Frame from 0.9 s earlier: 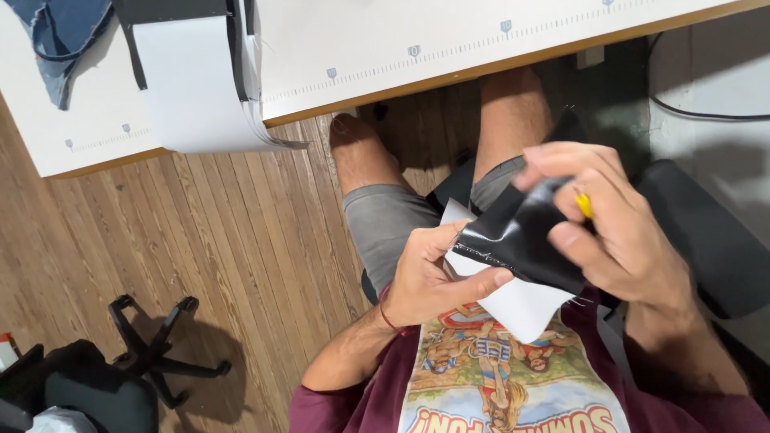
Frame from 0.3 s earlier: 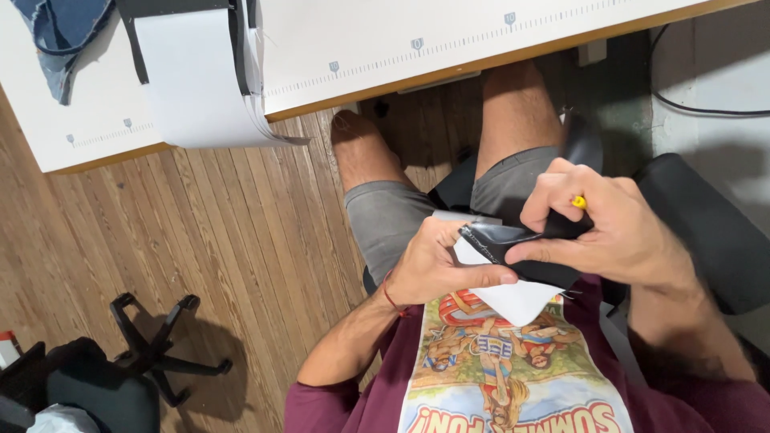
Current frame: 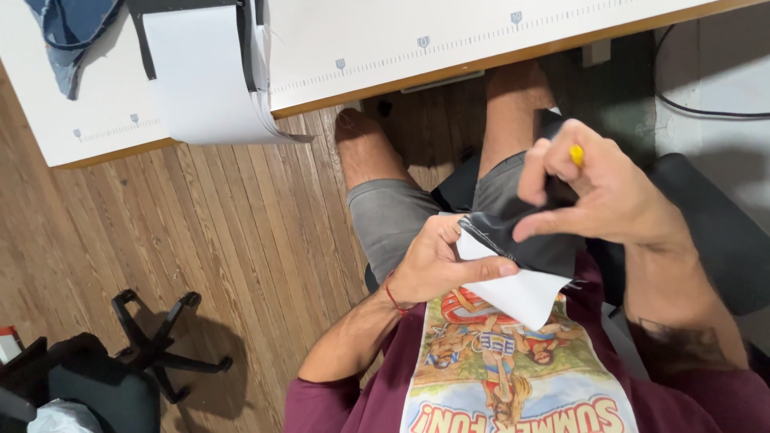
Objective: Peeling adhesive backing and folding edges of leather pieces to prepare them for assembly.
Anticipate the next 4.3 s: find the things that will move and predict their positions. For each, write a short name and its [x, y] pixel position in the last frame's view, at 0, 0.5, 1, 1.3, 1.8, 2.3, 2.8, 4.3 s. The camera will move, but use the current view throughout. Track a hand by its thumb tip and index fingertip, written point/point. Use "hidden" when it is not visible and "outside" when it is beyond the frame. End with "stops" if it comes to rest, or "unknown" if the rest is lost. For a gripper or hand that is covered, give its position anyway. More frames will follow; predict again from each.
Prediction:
black and white leather piece: [527, 250] [528, 226] [527, 227] [525, 226] [528, 225] [525, 174] [581, 250] [490, 220]
yellow seam ripper: [576, 156] [562, 275] [584, 286] [556, 275] [597, 245] [672, 179] [554, 132] [567, 145]
left hand: [512, 271]/[498, 263] [512, 264]/[490, 263] [514, 276]/[494, 266] [516, 276]/[499, 264] [510, 263]/[493, 262] [490, 229]/[490, 219] [532, 272]/[528, 152] [499, 228]/[454, 232]
right hand: [519, 233]/[576, 175] [554, 279]/[588, 278] [552, 283]/[595, 285] [544, 280]/[580, 276] [602, 258]/[592, 267] [552, 212]/[632, 206] [543, 204]/[557, 177] [504, 200]/[554, 183]

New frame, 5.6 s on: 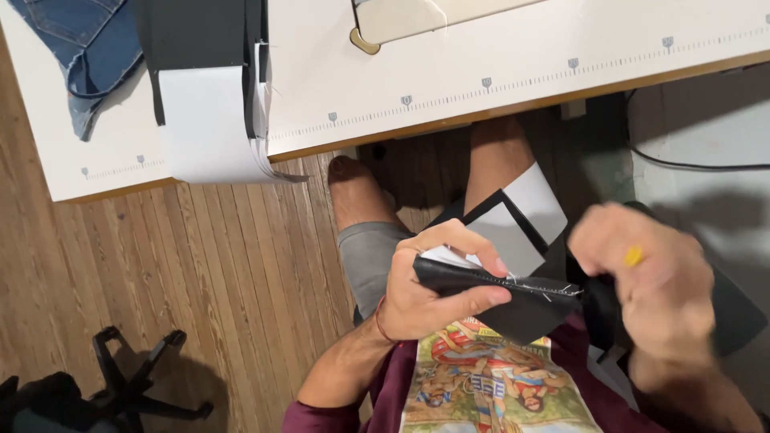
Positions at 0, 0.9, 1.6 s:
black and white leather piece: [505, 274] [490, 275] [487, 265]
yellow seam ripper: [633, 256] [543, 297] [530, 274]
left hand: [509, 293]/[496, 271] [519, 295]/[510, 274] [509, 275]/[509, 259]
right hand: [645, 263]/[604, 278] [550, 308]/[561, 311] [529, 284]/[548, 286]

